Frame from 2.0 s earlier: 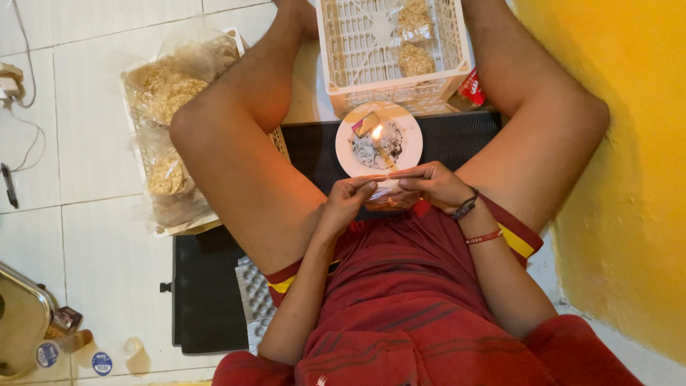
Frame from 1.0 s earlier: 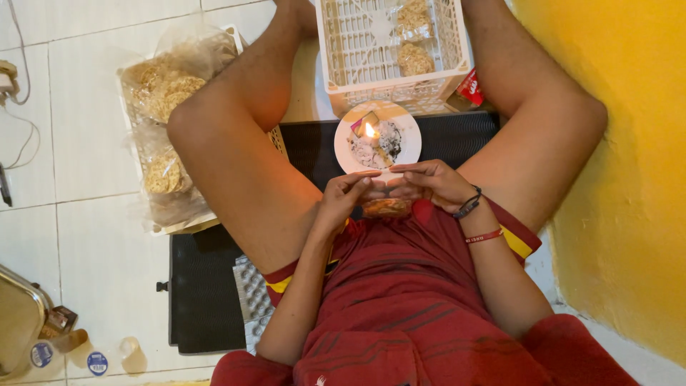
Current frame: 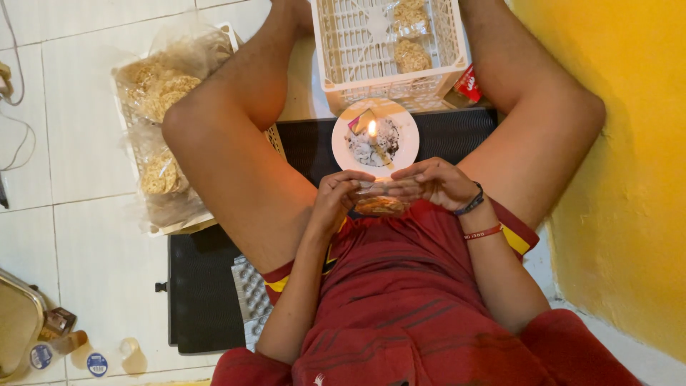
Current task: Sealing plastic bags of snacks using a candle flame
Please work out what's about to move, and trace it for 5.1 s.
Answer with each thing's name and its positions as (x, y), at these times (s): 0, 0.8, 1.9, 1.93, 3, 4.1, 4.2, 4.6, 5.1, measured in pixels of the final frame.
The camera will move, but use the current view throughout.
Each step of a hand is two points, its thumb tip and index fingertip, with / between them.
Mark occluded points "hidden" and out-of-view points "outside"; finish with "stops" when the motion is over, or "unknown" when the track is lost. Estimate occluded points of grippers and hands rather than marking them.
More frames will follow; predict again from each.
small clear plastic bag of snacks: (382, 199) (381, 191) (396, 206) (396, 206) (397, 210) (389, 219) (390, 218) (396, 216) (393, 225)
left hand: (363, 179)/(376, 173) (372, 184)/(371, 159) (389, 205)/(381, 210) (390, 206)/(382, 211) (368, 205)/(370, 213) (367, 229)/(376, 229) (363, 229)/(374, 225) (367, 228)/(382, 220) (389, 231)/(393, 232)
right hand: (418, 179)/(394, 176) (404, 176)/(389, 162) (402, 215)/(400, 199) (402, 216)/(398, 197) (420, 207)/(426, 207) (409, 225)/(404, 221) (409, 223)/(407, 216) (423, 214)/(421, 213) (401, 260)/(387, 218)

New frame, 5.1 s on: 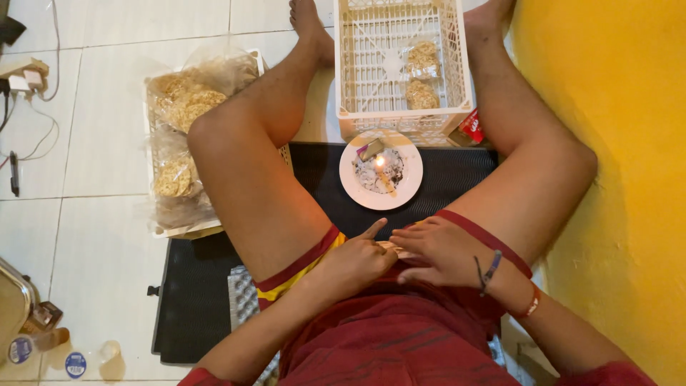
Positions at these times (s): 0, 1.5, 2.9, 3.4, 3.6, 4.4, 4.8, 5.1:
small clear plastic bag of snacks: (392, 250) (386, 258) (377, 251) (376, 261) (379, 261) (391, 256) (391, 262) (385, 262)
left hand: (388, 255)/(391, 257) (373, 270)/(381, 265) (363, 260)/(373, 256) (358, 278)/(367, 267) (361, 280)/(367, 270) (381, 262)/(391, 246) (375, 273)/(386, 262) (375, 271)/(384, 263)
right hand: (398, 285)/(387, 243) (396, 270)/(392, 262) (380, 285)/(377, 239) (398, 270)/(396, 263) (403, 271)/(402, 264) (401, 266)/(407, 258) (408, 278)/(416, 267) (386, 309)/(380, 247)

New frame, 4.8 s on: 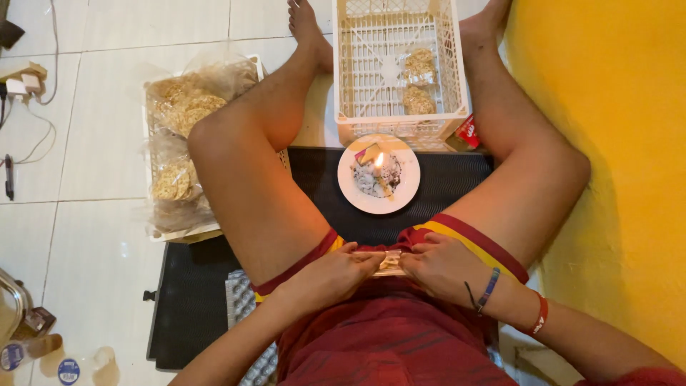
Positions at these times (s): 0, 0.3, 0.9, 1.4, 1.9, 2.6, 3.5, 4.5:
small clear plastic bag of snacks: (389, 264) (382, 263) (375, 268) (368, 259) (384, 254) (384, 266) (383, 256) (382, 261)
left hand: (373, 275)/(384, 264) (372, 273)/(381, 265) (357, 280)/(364, 271) (354, 271)/(359, 262) (379, 262)/(380, 250) (352, 273)/(362, 259) (368, 260)/(369, 255) (360, 278)/(362, 272)
right hand: (406, 280)/(413, 269) (384, 310)/(378, 249) (394, 274)/(390, 265) (404, 269)/(389, 244) (398, 264)/(374, 230) (416, 272)/(419, 269) (402, 256)/(395, 249) (421, 268)/(414, 264)

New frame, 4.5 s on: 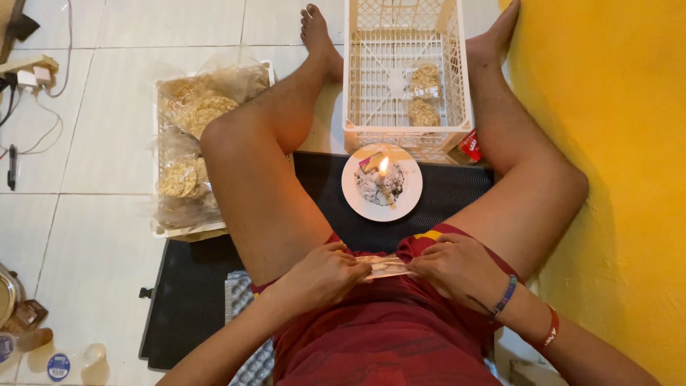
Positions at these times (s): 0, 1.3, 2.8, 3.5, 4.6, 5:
small clear plastic bag of snacks: (384, 266) (385, 257) (402, 258) (407, 253) (396, 248) (398, 248)
left hand: (361, 282)/(363, 276) (375, 285)/(378, 259) (392, 263)/(398, 271) (391, 266)/(405, 264) (381, 256)/(386, 254) (377, 253)/(386, 248)
right hand: (421, 275)/(415, 271) (412, 242)/(408, 243) (410, 232)/(408, 241) (423, 222)/(420, 230) (423, 230)/(421, 235) (428, 227)/(426, 232)

